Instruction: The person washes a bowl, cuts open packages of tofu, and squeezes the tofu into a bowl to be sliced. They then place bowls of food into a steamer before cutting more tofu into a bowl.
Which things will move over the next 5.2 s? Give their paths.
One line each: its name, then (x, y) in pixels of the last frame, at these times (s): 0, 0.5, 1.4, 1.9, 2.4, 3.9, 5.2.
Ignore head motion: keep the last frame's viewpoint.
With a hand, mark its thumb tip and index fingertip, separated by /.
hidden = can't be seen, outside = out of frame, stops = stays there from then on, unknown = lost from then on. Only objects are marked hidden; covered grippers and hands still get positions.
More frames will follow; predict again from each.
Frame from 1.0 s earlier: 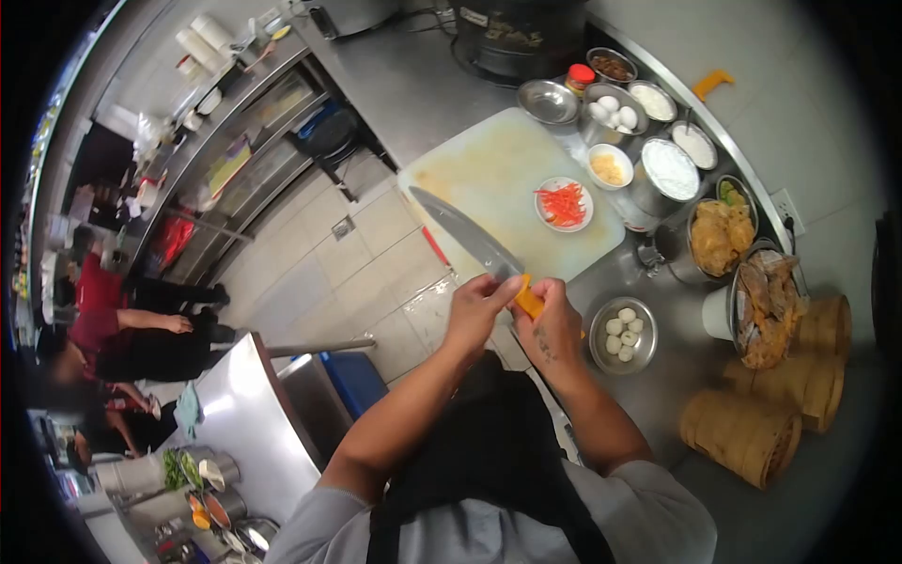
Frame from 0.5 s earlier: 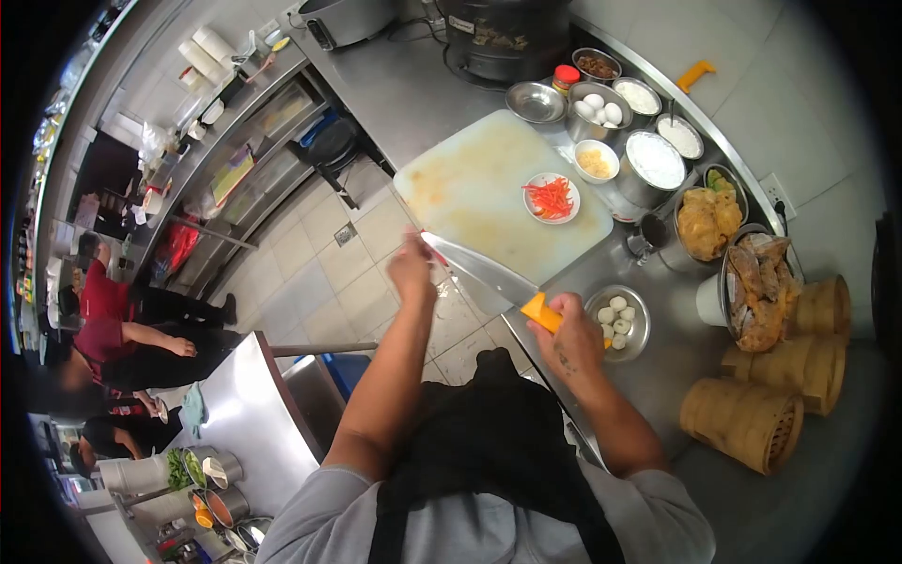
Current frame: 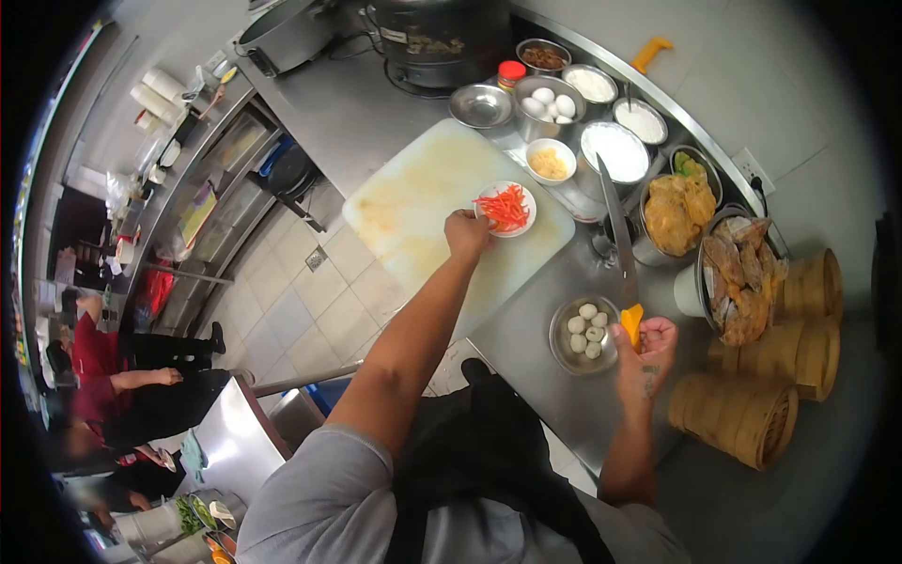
chef's knife with orange handle: (623, 254) (652, 289) (476, 191) (494, 201) stops
small white dish of red pepper strips: (505, 209) (548, 153) (538, 160) stops
shallow steel bowl for white balls: (586, 334) (586, 334) (586, 334) (582, 336) (578, 338) outside outside
left hand: (482, 214)/(478, 214) (530, 154)/(526, 155) (316, 487)/(319, 485) outside outside outside outside
right hand: (616, 325)/(645, 319) (644, 348)/(671, 346) (490, 240)/(495, 223) (517, 387)/(524, 369) (546, 372)/(542, 360) outside outside

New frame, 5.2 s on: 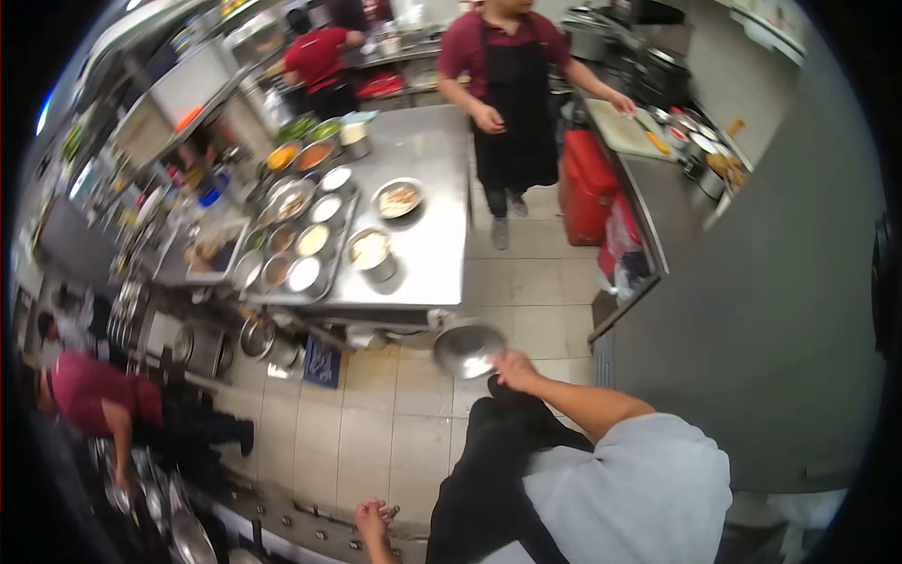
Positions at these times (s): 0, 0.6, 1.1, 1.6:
shallow steel bowl for white balls: (469, 350) (636, 147) (646, 118) hidden
left hand: (374, 494)/(376, 496) (472, 322)/(456, 329) (477, 298)/(471, 314) (475, 338)/(461, 354)
right hand: (494, 356)/(496, 369) (641, 154)/(636, 158) (649, 116)/(646, 121) (593, 131)/(585, 138)

